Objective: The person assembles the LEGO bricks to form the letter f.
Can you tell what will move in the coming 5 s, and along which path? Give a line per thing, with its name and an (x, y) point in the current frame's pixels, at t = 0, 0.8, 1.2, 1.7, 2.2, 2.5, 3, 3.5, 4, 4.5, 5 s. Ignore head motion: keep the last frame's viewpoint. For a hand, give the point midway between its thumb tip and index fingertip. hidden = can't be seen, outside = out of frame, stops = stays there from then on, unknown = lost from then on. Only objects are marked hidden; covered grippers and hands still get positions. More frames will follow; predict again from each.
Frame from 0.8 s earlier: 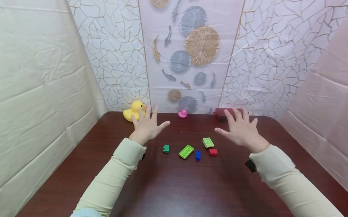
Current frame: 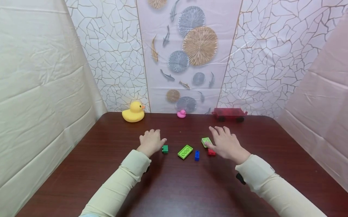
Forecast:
small dark green brick: (165, 149) (165, 149) (168, 149) (172, 154) (174, 155) (176, 156) (179, 159) (179, 162) stops
small blue brick: (197, 156) (197, 156) (197, 155) (197, 156) (196, 155) (193, 155) (186, 155) (180, 155) stops
left hand: (167, 134) (167, 150) (169, 150) (175, 155) (180, 157) (177, 159) stops
right hand: (211, 135) (200, 153) (199, 155) (199, 156) (198, 155) (195, 155) (188, 155) (183, 155) stops

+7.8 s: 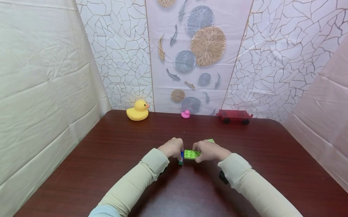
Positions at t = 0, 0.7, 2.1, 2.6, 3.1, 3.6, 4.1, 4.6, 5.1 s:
flat lime green plate: (192, 155) (190, 154) (186, 154) stops
right hand: (198, 155) (195, 154) (189, 154) (189, 155) (187, 155) (187, 155) (190, 150) (207, 141) (212, 141)

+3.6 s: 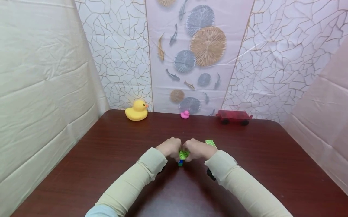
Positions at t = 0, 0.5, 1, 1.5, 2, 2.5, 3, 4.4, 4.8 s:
pale green curved brick: (211, 143) (211, 143) (211, 143) (209, 145) (205, 144) (199, 154) (198, 155) (198, 149) (194, 147)
right hand: (187, 156) (190, 152) (207, 143) (212, 142) (210, 146) (201, 153) (200, 151) (199, 150) (195, 148)

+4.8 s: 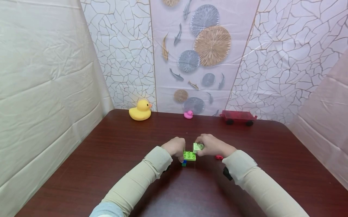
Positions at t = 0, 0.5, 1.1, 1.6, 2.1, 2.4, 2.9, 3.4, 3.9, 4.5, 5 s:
pale green curved brick: (198, 148) (194, 149) (190, 150) (189, 151) stops
right hand: (199, 149) (195, 150) (191, 151) stops

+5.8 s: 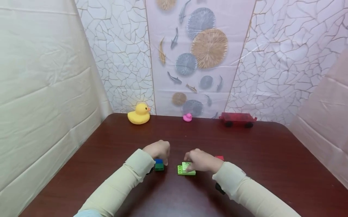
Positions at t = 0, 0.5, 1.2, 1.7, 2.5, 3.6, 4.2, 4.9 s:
small dark green brick: (159, 167) (166, 166) (174, 171) (181, 171) stops
small blue brick: (159, 162) (167, 160) (175, 164) (181, 166) (182, 167) (183, 168) (182, 166) (181, 166)
flat lime green plate: (186, 172) (186, 171) (193, 168) (188, 161) (182, 163) (184, 164) stops
pale green curved brick: (188, 167) (187, 166) (195, 164) (191, 157) (184, 158) stops
left hand: (171, 162) (170, 164) (180, 165) (185, 166) (183, 164) (184, 164) (185, 161) (184, 160)
right hand: (189, 165) (189, 168) (196, 166) (193, 160) (187, 160) (186, 161) (189, 155) (221, 156)

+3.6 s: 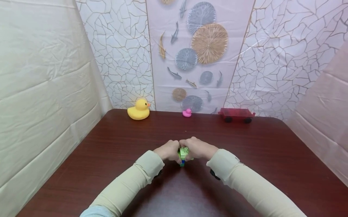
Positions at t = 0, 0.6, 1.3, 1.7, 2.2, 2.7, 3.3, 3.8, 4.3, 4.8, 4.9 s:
pale green curved brick: (185, 153) (186, 151) (186, 151) (186, 151) (186, 151) (185, 151) (186, 151) (186, 152) (194, 126) (203, 154) (204, 157)
right hand: (187, 155) (190, 149) (221, 151) (215, 153) (212, 152) (188, 152) (188, 152) (188, 154) (194, 132) (205, 156) (205, 157)

